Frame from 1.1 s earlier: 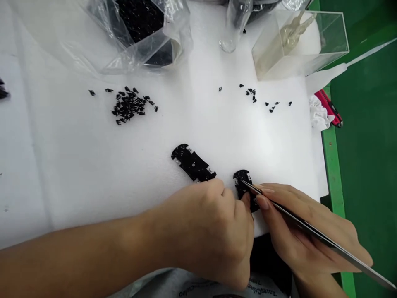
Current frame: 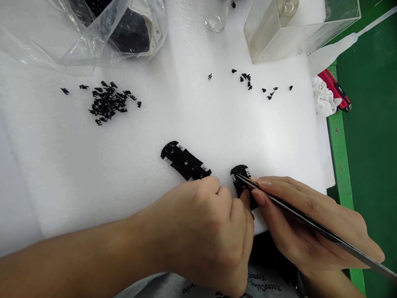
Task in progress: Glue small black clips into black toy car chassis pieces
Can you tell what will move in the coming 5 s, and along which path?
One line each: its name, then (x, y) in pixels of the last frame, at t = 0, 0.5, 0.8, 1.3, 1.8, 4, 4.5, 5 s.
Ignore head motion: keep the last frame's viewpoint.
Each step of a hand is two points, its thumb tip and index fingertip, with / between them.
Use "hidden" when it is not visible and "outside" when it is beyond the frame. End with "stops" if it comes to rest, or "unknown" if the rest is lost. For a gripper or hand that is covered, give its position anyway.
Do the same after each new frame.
metal tweezers: (318, 227) (318, 232) (328, 183) (325, 150) (327, 155) (314, 153) (313, 144) (312, 136)
left hand: (241, 225)/(235, 219) (237, 225)/(239, 216) (246, 218)/(241, 210) (239, 218)/(240, 206) (237, 215)/(238, 206) unknown
right hand: (258, 190)/(261, 185) (257, 191)/(258, 188) (267, 175)/(275, 160) (258, 161)/(256, 164) (260, 160)/(259, 174) (272, 156)/(268, 154) unknown

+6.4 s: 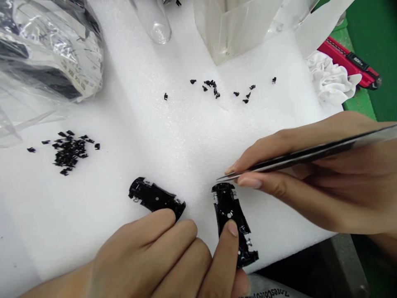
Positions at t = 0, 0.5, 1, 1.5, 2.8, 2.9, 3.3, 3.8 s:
thin needle applicator with black end: hidden hidden outside outside hidden hidden (302, 169) (296, 174)
left hand: (246, 268)/(235, 226) (245, 275)/(230, 231) (226, 248)/(236, 229) (233, 253)/(238, 234) (222, 254)/(237, 233) (229, 254)/(240, 231) (267, 270)/(252, 229) (236, 264)/(234, 227)
right hand: (237, 207)/(237, 178) (262, 166)/(257, 161) (258, 138)/(255, 148) (168, 130)/(174, 124) unknown

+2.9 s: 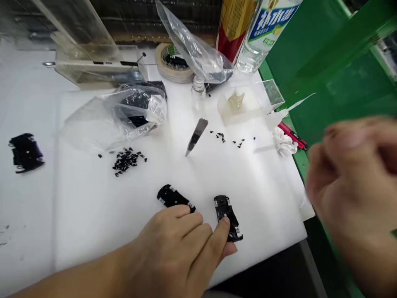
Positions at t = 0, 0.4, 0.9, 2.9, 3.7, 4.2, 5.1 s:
thin needle applicator with black end: (320, 93) (268, 190) (265, 193) (263, 177) (255, 185) (265, 183) (283, 81)
left hand: (224, 240)/(232, 223) (247, 256)/(239, 227) (229, 243)/(228, 225) (224, 243)/(227, 224) (232, 246)/(225, 225) (228, 241)/(224, 224) (224, 242)/(231, 226)

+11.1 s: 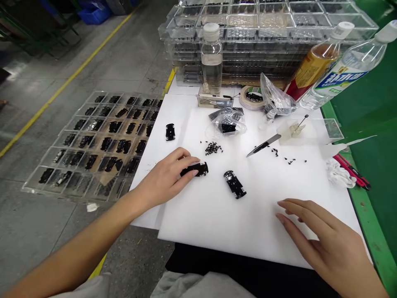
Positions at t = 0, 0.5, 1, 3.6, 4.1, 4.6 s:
black toy car chassis: (194, 170) (190, 163) (189, 150) stops
black toy car chassis: (235, 185) (235, 185) (235, 185) (267, 206) (267, 209) (268, 203)
white glue bottle with long nozzle: (334, 150) (334, 150) (334, 150) hidden hidden (317, 189)
left hand: (200, 171)/(202, 162) (194, 166)/(189, 157) (222, 186)/(220, 168) (254, 225)/(267, 211) (261, 235)/(269, 218) (259, 220)/(267, 210)
right hand: (285, 219)/(279, 206) (296, 226)/(291, 214) (308, 215)/(303, 207) unknown

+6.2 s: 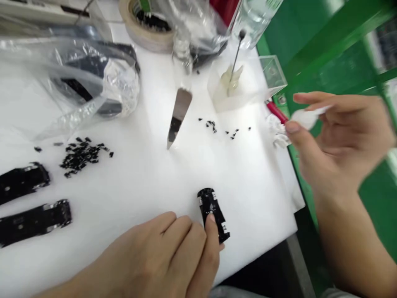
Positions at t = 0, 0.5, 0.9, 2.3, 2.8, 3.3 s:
metal tweezers: (179, 118) (179, 118) (179, 118) (180, 169) (183, 160) (209, 163)
black toy car chassis: (213, 215) (213, 212) (215, 213) hidden (216, 221) (216, 227)
white glue bottle with long nozzle: hidden (280, 100) (272, 105) stops
small black clip: (111, 154) (111, 154) (111, 154) (111, 154) (114, 157) (127, 158)
left hand: (204, 243)/(216, 222) (202, 236)/(217, 227) (207, 242)/(214, 232) unknown

